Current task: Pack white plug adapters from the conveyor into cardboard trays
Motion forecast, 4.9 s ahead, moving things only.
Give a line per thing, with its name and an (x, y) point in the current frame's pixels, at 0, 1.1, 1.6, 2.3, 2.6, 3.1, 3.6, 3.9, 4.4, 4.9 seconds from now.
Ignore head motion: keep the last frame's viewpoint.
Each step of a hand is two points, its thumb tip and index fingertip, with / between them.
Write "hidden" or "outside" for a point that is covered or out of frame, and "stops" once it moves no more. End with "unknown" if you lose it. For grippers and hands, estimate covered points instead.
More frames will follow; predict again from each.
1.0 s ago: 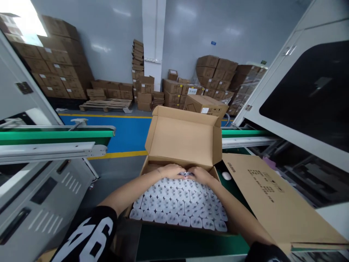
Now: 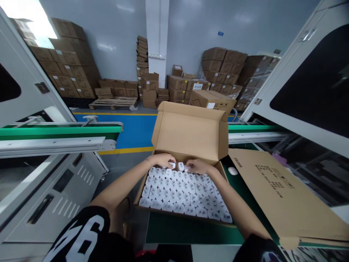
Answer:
row of white plug adapters: (181, 167) (180, 165) (182, 165) (182, 166) (182, 166) (184, 166) (183, 164) (171, 152) (72, 134) (63, 137)
left hand: (172, 168)/(176, 164) (169, 164)/(163, 161) (167, 167)/(166, 162) (168, 166)/(170, 162) (171, 169)/(175, 161) (176, 170)/(181, 161) (177, 168)/(179, 160) (162, 157)/(165, 147) (64, 138)/(72, 129) (46, 138)/(49, 130)
right hand: (188, 171)/(187, 167) (191, 170)/(195, 166) (197, 171)/(197, 165) (198, 172)/(198, 166) (194, 173)/(192, 166) (191, 172)/(190, 165) (192, 169)/(191, 164) (182, 156)/(181, 152) (85, 136)/(88, 132) (80, 138)/(85, 132)

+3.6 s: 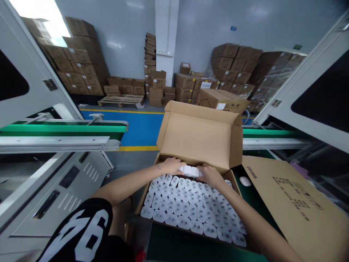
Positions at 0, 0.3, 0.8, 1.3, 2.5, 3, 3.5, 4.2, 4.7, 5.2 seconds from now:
row of white plug adapters: (190, 171) (178, 159) (75, 133) (67, 135) (59, 137) (19, 138) (28, 132) stops
row of white plug adapters: hidden hidden hidden hidden hidden hidden hidden (218, 183) (192, 172) (192, 173)
left hand: (184, 175)/(186, 166) (169, 164)/(172, 152) (70, 137)/(78, 128) (53, 136)/(56, 128) unknown
right hand: (200, 178)/(199, 171) (191, 163)/(189, 158) (90, 135)/(93, 131) (86, 138)/(91, 131) (75, 142)/(83, 138) (36, 143)/(37, 138) (141, 134)/(144, 125) (221, 183)/(223, 182) (199, 178)/(198, 174) (212, 173)/(215, 172)

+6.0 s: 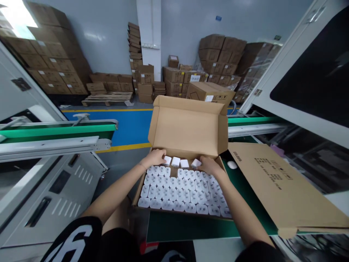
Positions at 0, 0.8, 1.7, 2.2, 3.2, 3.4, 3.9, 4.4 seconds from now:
row of white plug adapters: (180, 163) (179, 162) (180, 163) (181, 163) (188, 163) stops
left hand: (167, 161)/(165, 159) (171, 176)/(165, 172) (165, 160)/(163, 159) (163, 159)/(161, 157) (177, 167)/(177, 158) (180, 169)/(181, 158) (184, 168)/(183, 159) (185, 166)/(185, 158)
right hand: (196, 168)/(198, 163) (178, 172)/(181, 172) (198, 166)/(200, 163) (201, 161)/(202, 159) (199, 169)/(200, 161) (199, 169)/(199, 162) (194, 171)/(195, 161) (194, 166)/(196, 160)

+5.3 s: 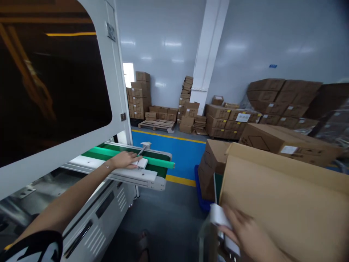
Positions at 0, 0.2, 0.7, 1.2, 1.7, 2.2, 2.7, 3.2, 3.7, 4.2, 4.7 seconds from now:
row of white plug adapters: (140, 163) (139, 164) (130, 163) (123, 162) stops
row of white plug adapters: hidden hidden hidden hidden (248, 261) outside (261, 261) outside (156, 170) (148, 170) (145, 170)
left hand: (138, 166)/(142, 158) (135, 165)/(141, 157) (113, 158)/(116, 142) outside/(54, 261) outside (239, 260)/(238, 244) outside/(246, 247) outside/(244, 250) (153, 171)/(159, 166) (144, 169)/(148, 167) (143, 170)/(146, 166)
right hand: (222, 227)/(219, 211) (159, 182)/(166, 173) (141, 169)/(147, 164) (137, 160)/(142, 154) outside outside outside outside/(257, 252) (162, 173)/(163, 164) (156, 172)/(157, 166) (152, 170)/(151, 168)

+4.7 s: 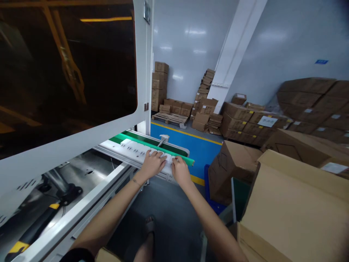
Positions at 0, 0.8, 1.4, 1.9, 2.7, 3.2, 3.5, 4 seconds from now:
row of white plug adapters: (166, 162) (158, 162) stops
left hand: (165, 161)/(168, 158) (209, 225)/(212, 212) outside outside outside outside outside outside
right hand: (174, 163)/(172, 161) (264, 220)/(245, 201) outside outside outside outside outside outside

